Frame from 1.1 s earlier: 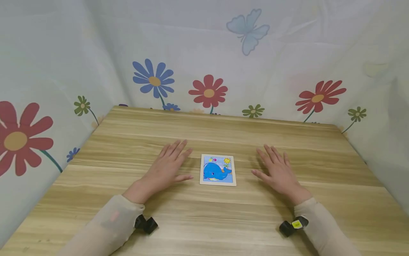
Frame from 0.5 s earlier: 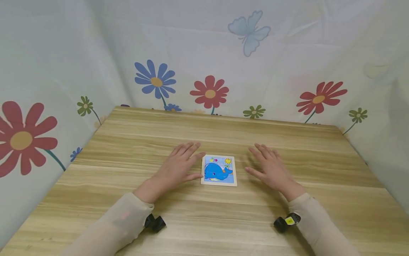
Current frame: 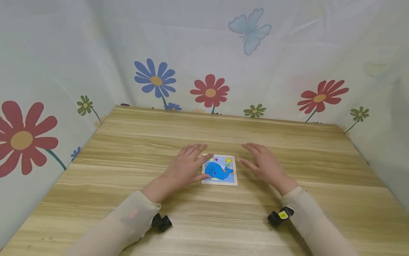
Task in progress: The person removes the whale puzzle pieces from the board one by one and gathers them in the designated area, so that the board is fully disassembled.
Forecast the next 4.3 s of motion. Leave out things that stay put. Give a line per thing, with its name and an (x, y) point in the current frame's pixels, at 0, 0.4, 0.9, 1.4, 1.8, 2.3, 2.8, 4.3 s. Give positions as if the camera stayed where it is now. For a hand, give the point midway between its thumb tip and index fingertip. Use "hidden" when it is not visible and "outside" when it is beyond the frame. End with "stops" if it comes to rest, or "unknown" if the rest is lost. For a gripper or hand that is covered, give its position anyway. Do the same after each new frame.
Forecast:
left hand: (208, 165) (212, 167) (215, 171) (216, 178) (216, 180) stops
right hand: (237, 152) (229, 151) (220, 152) (211, 155) (209, 155) (207, 157) (207, 158) (210, 152)

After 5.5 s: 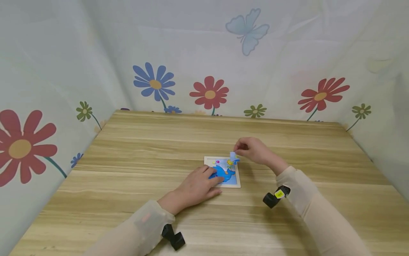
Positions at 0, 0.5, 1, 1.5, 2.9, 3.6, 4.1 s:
pale blue corner puzzle piece: (234, 158) (241, 160) (242, 161) (243, 162) (242, 164) hidden hidden
right hand: (231, 151) (237, 154) (239, 155) (239, 156) (230, 152) (218, 158) (212, 160)

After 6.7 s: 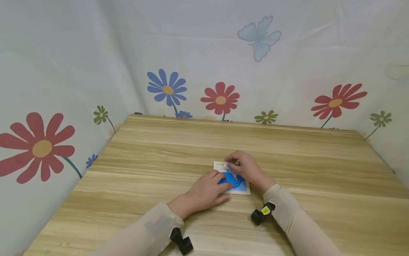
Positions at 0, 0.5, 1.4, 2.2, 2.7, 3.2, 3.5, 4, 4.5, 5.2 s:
puzzle piece with pink ball: (229, 167) (231, 167) (236, 165) (251, 162) (259, 162) (263, 166) (266, 167) stops
right hand: (221, 162) (222, 162) (229, 158) (243, 155) (250, 156) (254, 160) (256, 160) (257, 163) (256, 162) (249, 158)

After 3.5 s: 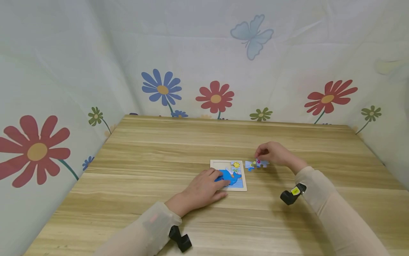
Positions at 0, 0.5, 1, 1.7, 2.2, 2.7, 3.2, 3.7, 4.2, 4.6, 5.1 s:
right hand: (251, 158) (252, 160) (251, 159) (244, 155) (239, 157) (234, 161) (233, 164) (232, 163) (233, 162) (234, 160) (236, 158)

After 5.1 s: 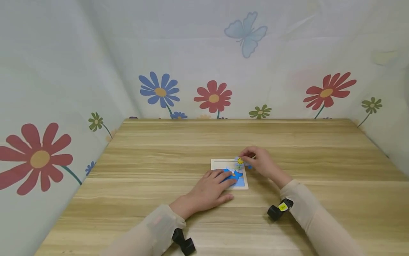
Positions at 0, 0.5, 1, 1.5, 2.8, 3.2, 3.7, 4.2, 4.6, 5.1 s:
puzzle piece with yellow sun: (240, 163) (248, 156) (255, 157) (263, 161) (275, 165) stops
right hand: (236, 157) (245, 151) (251, 152) (259, 155) (268, 158) (269, 159) (268, 155) (263, 150) (258, 149) (246, 155)

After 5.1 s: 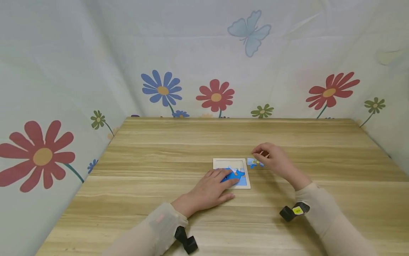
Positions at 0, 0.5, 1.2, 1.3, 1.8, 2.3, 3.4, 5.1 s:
puzzle piece with whale tail: (241, 174) (241, 174) (239, 173) (239, 174) (239, 173) (239, 172) (249, 164) (279, 172)
right hand: (248, 154) (237, 162) (233, 168) (233, 168) (233, 167) (232, 166) (244, 159) (271, 167)

